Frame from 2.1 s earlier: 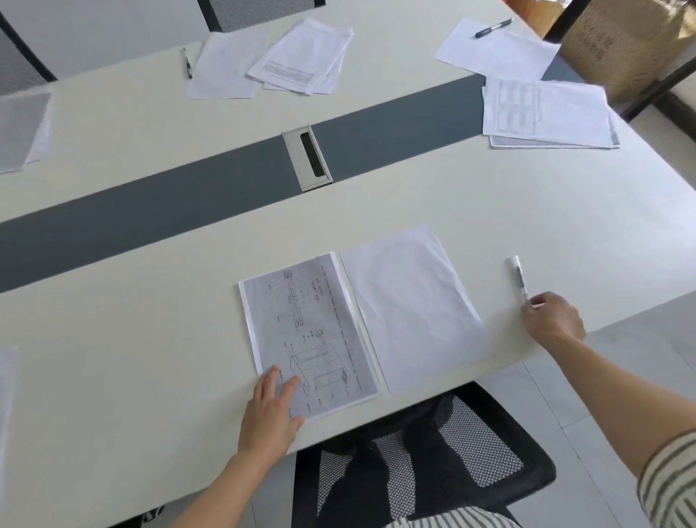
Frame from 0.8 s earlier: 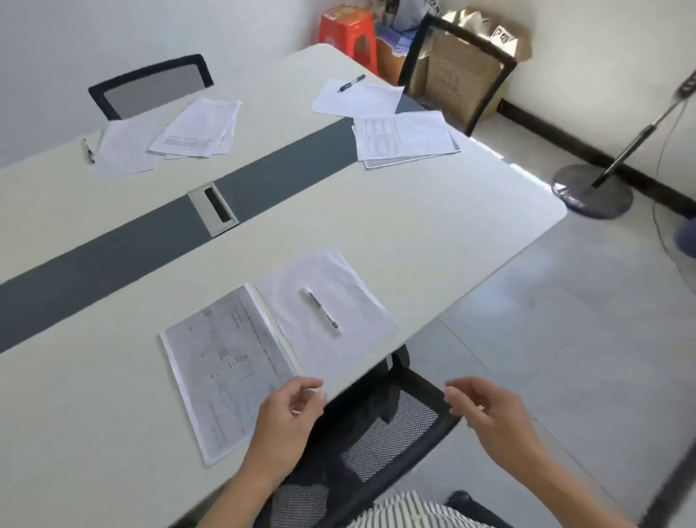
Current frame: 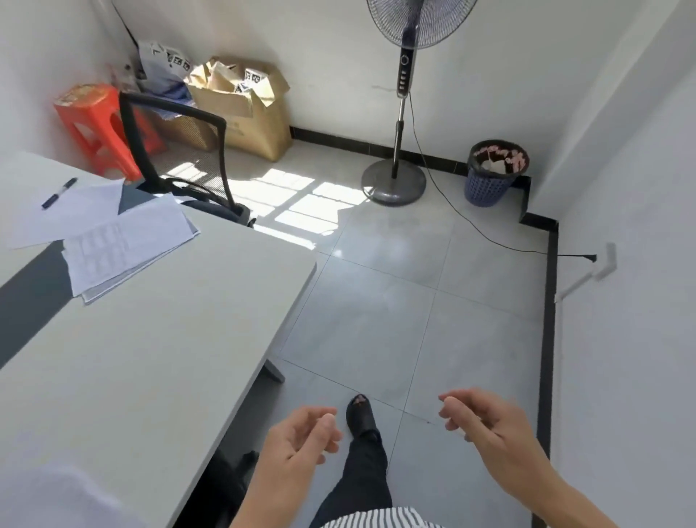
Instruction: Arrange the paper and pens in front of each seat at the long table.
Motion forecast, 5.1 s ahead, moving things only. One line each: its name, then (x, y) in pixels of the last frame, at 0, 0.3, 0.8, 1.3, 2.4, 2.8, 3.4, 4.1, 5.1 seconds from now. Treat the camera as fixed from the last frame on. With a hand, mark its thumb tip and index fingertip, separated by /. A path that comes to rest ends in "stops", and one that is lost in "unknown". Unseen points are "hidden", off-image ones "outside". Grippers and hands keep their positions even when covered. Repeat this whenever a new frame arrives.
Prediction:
paper stack with box diagrams: (128, 247) (128, 247) (128, 247) (128, 247) (128, 247) (128, 247) (134, 240) (144, 217) (97, 185)
blank white sheet: (67, 211) (67, 211) (67, 211) (67, 211) (67, 211) (67, 211) (57, 202) (51, 181) (51, 181)
left hand: (330, 417)/(338, 417) (356, 244)/(359, 251) (362, 110)/(361, 130) (270, 103)/(274, 105) (171, 94)/(170, 92) (145, 146)/(149, 150) (163, 197)/(152, 215) (179, 194)/(168, 212) (118, 172)/(120, 182)
right hand: (447, 402)/(438, 406) (444, 240)/(434, 248) (421, 108)/(415, 119) (305, 52)/(307, 70) (141, 53)/(146, 61) (116, 112)/(117, 124) (109, 186)/(95, 199) (119, 197)/(124, 205) (94, 158)/(70, 161)

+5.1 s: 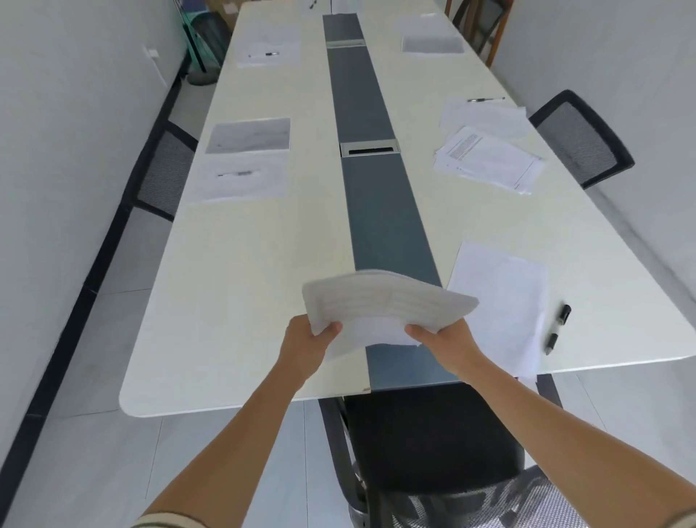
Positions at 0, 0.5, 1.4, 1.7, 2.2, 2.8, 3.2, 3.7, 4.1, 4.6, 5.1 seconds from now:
paper stack with box diagrams: (381, 310) (369, 318) (368, 319) (369, 312) stops
blank white sheet: (498, 305) (498, 305) (458, 304) (463, 307) stops
black pen: (558, 329) (558, 329) (558, 329) (558, 329) (558, 322) (455, 308) stops
left hand: (337, 321)/(334, 317) (320, 342)/(314, 337) (349, 370)/(346, 349) (349, 370)/(346, 349) (349, 371)/(346, 351) (351, 372)/(346, 351) (397, 367)/(394, 357) outside outside outside outside
right hand: (405, 327)/(416, 302) (411, 322)/(406, 326) (454, 353)/(452, 329) (458, 355)/(454, 331) (547, 343)/(551, 354) (464, 328)/(472, 338) (553, 380)/(549, 381) outside outside outside outside

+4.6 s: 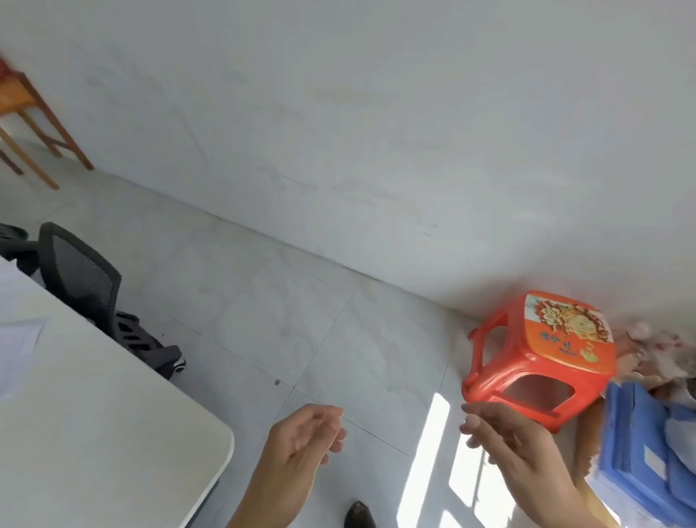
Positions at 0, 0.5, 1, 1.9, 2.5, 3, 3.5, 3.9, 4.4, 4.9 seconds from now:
paper stack with short paragraph: (15, 357) (15, 357) (15, 357) (15, 357) (15, 357) outside outside outside outside outside
left hand: (339, 422)/(346, 418) (270, 266)/(277, 273) (177, 236)/(184, 231) (34, 188)/(39, 195) outside (36, 339)/(7, 355) outside outside outside (18, 349)/(1, 366)
right hand: (464, 415)/(459, 409) (358, 248)/(354, 245) (228, 173)/(224, 173) (44, 168)/(44, 170) outside outside outside outside outside outside

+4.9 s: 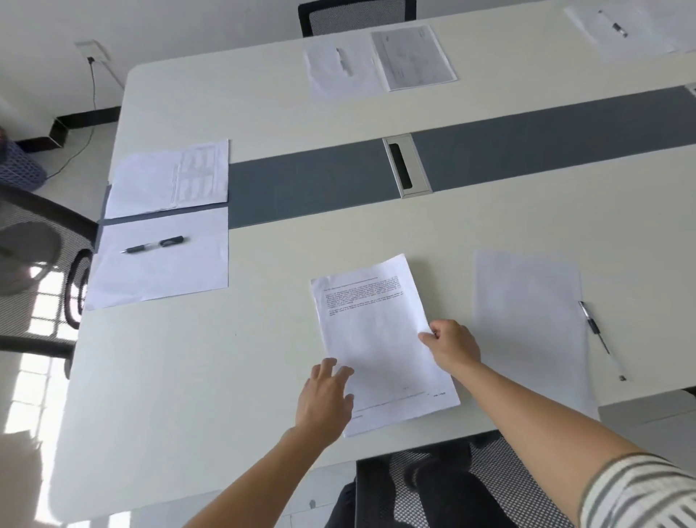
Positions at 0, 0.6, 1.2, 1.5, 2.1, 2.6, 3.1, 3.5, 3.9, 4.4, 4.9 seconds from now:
blank white sheet: (533, 330) (492, 328) (490, 334) (574, 307) stops
clear pen with black grip: (601, 340) (601, 340) (601, 340) (600, 336) (493, 333) (497, 339) stops
left hand: (350, 387)/(351, 361) (369, 404)/(367, 356) (372, 403)/(368, 357) (385, 397)/(380, 355) (382, 407)/(382, 365) (406, 380)/(400, 363) outside outside outside outside outside
right hand: (425, 334)/(442, 343) (489, 377)/(505, 344) (496, 376)/(510, 344) (594, 357)/(611, 350) (506, 357)/(506, 353) (546, 382)/(545, 376) outside outside outside outside outside

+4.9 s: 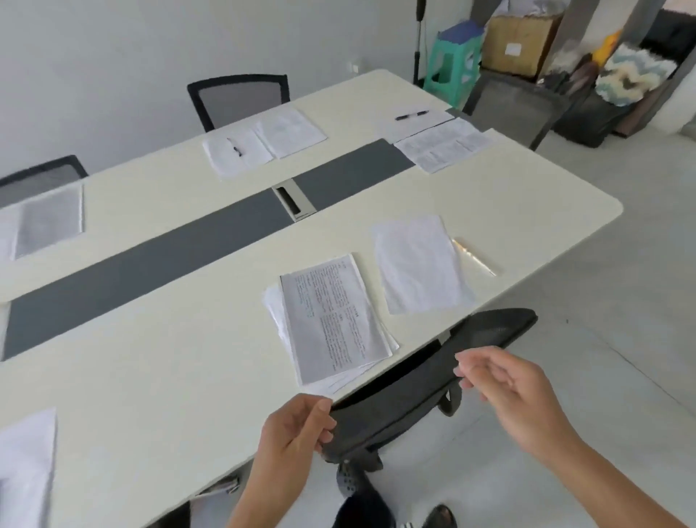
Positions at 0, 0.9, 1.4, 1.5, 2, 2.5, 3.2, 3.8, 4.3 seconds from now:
paper stack with dense text: (329, 321) (330, 324) (299, 279) (298, 279) (309, 282) (329, 322) stops
blank white sheet: (421, 265) (421, 265) (421, 265) (421, 265) (421, 265) (421, 265) (396, 275) stops
orange and white pen: (474, 257) (474, 257) (474, 257) (474, 257) (474, 257) (474, 257) (474, 257) (469, 255) (398, 274)
left hand: (324, 405)/(335, 415) (316, 396)/(316, 367) (267, 293)/(256, 285) (268, 291)/(260, 281) (272, 290)/(276, 287) (298, 363)/(284, 355) (329, 374)/(315, 340) stops
right hand: (464, 371)/(454, 369) (333, 301)/(342, 299) (317, 272)/(313, 266) (321, 272)/(317, 266) (332, 274)/(331, 271) (338, 303)/(351, 303) (409, 307)/(404, 279) (476, 265)/(476, 267) (408, 282)/(410, 281)

